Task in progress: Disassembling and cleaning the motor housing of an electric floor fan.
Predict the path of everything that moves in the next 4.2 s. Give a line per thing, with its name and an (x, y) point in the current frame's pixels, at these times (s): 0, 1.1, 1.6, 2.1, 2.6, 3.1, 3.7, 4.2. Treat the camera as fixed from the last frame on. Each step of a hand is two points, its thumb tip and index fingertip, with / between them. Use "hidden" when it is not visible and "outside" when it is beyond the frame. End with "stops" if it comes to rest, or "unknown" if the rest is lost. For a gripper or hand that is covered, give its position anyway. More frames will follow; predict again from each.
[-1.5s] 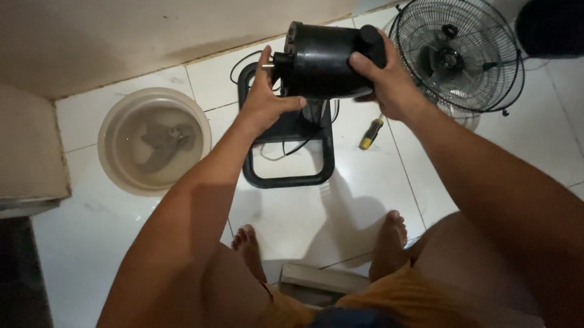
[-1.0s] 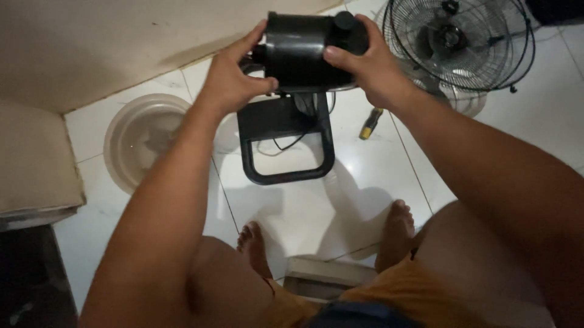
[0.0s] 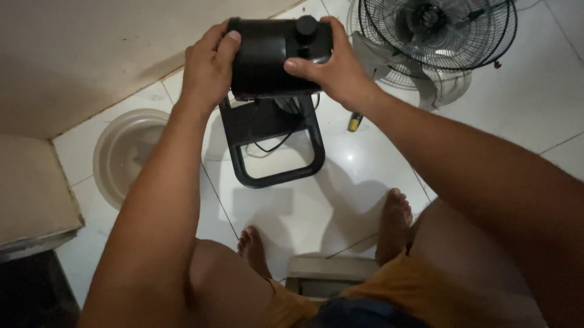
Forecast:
black floor fan body (motor head on stand): (274, 73) (275, 78) (271, 82) (280, 87) (280, 88) (286, 84) (296, 85) (293, 83)
left hand: (235, 35)/(234, 23) (217, 51)/(257, 51) (221, 72)/(242, 65) (239, 68)/(256, 75) (239, 72)/(259, 75) (249, 85)/(265, 72) (266, 92)/(273, 95) (257, 67)/(257, 54)
right hand: (288, 69)/(319, 20) (287, 70)/(325, 28) (298, 79)/(328, 30) (306, 85)/(326, 29) (303, 77)/(322, 14) (314, 32)/(320, 12) (311, 90)/(318, 63) (306, 107)/(322, 93)

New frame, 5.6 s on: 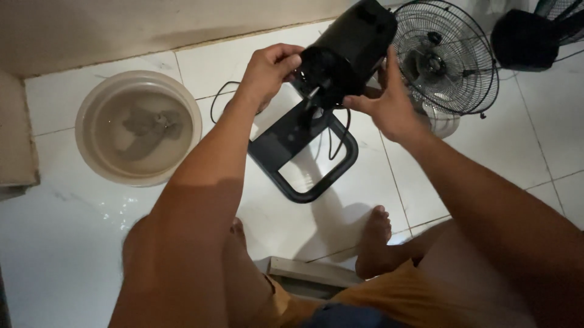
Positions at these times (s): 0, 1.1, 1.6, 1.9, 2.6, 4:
black floor fan body (motor head on stand): (334, 77) (342, 77) (344, 65) (350, 59) (359, 25) (358, 13)
left hand: (299, 59)/(305, 52) (328, 110)/(324, 93) (342, 88)/(337, 82) (349, 85)/(342, 73) (369, 55)/(351, 45) (365, 50)/(323, 0)
right hand: (346, 100)/(392, 40) (334, 98)/(354, 69) (348, 80)/(354, 61) (375, 48)/(364, 50) (399, 5)/(409, 5) outside/(389, 18)

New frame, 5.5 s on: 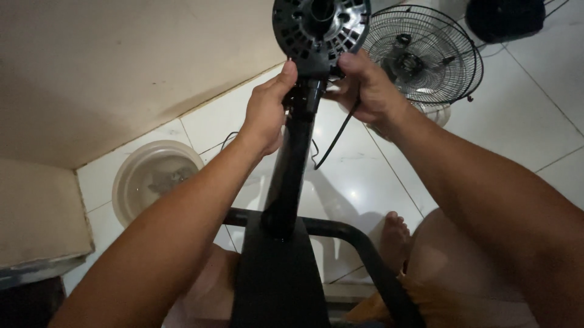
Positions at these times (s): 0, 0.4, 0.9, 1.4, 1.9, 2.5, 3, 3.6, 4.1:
left hand: (289, 62)/(313, 75) (289, 63)/(311, 68) (272, 31)/(288, 21) (292, 50)/(276, 21) (295, 59)/(281, 13) (292, 51)/(284, 0) (301, 64)/(289, 10) (303, 78)/(283, 3) (302, 76)/(279, 3)
right hand: (344, 61)/(326, 42) (343, 56)/(329, 48) (347, 55)/(324, 54) (365, 49)/(336, 62) (348, 58)/(333, 51) (353, 50)/(326, 31) (355, 46)/(339, 42) (355, 43)/(335, 30) (350, 50)/(332, 44)

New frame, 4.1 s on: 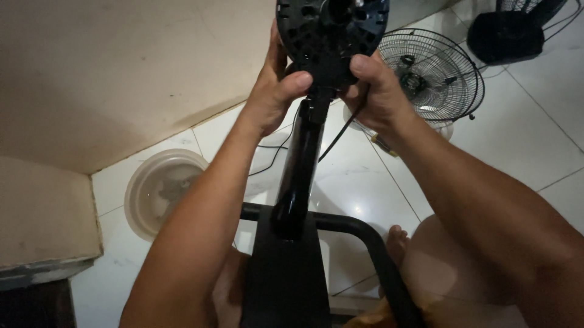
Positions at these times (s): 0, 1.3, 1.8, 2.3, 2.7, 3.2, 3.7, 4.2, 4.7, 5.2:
black floor fan body (motor head on stand): (327, 69) (336, 69) (337, 70) (337, 65) (335, 68) (329, 64) (328, 65) (322, 66) (322, 72) (326, 81)
left hand: (307, 85)/(286, 16) (328, 102)/(279, 14) (308, 77)/(281, 12) (315, 83)/(288, 21) (308, 78)/(285, 15) (318, 80)/(286, 22) (312, 85)/(276, 19) (273, 46)/(285, 27) (281, 41)/(301, 22) (281, 28)/(309, 31)
right hand: (353, 61)/(336, 55) (362, 69)/(337, 62) (365, 74)/(338, 66) (358, 61)/(326, 61) (349, 68)/(336, 67) (351, 63)/(320, 54) (358, 59)/(333, 53) (373, 42)/(355, 49) (372, 52)/(350, 0) (385, 23)/(345, 13)

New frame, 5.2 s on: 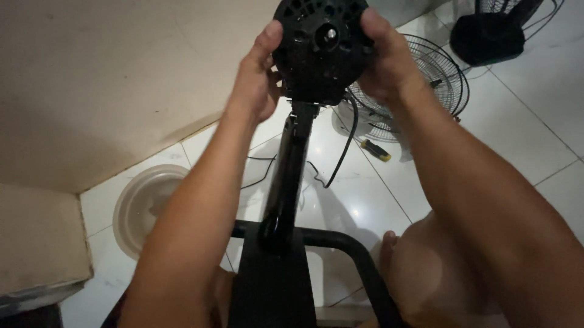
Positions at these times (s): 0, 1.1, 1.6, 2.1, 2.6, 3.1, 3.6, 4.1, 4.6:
black floor fan body (motor head on stand): (315, 82) (325, 92) (317, 85) (292, 98) (278, 109) (283, 105) (272, 105) (276, 103) (271, 101)
left hand: (268, 33)/(297, 35) (289, 42)/(298, 39) (275, 25)/(295, 3) (275, 66)/(257, 34) (261, 83)/(237, 58) (261, 83)/(257, 93) (249, 80)/(258, 87) (245, 82)/(262, 86) (262, 112)/(265, 115)
right hand: (366, 23)/(330, 16) (358, 16)/(330, 24) outside/(343, 4) (299, 58)/(306, 19) (280, 71)/(281, 41) (288, 67)/(302, 73) (291, 85)/(304, 90) (294, 106)/(300, 99) (294, 96)/(298, 89)

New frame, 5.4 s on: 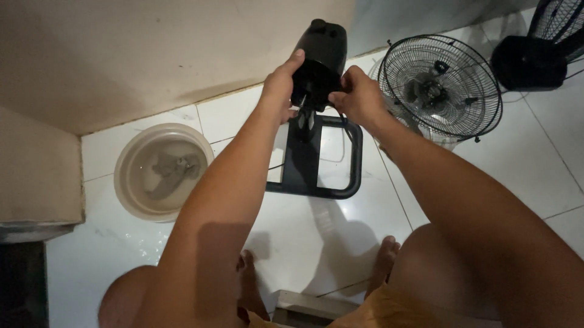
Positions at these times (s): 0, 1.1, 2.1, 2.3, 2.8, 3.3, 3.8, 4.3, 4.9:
black floor fan body (motor head on stand): (315, 84) (317, 87) (298, 84) (297, 90) (307, 110) (309, 97) (310, 96) (310, 95) (312, 91)
left hand: (299, 51)/(291, 67) (297, 108)/(297, 106) (303, 110)/(301, 104) (282, 108)/(288, 103) (282, 90)/(288, 101) (274, 50)/(268, 46) (307, 39)/(302, 65) (301, 37)/(298, 59) (308, 40)/(303, 58)
right hand: (330, 96)/(342, 88) (347, 57)/(352, 53) (304, 74)/(318, 67) (331, 46)/(342, 38) (334, 79)/(324, 81) (340, 77)/(333, 76) (330, 64)/(328, 78) (351, 57)/(331, 72) (354, 66)/(336, 76)

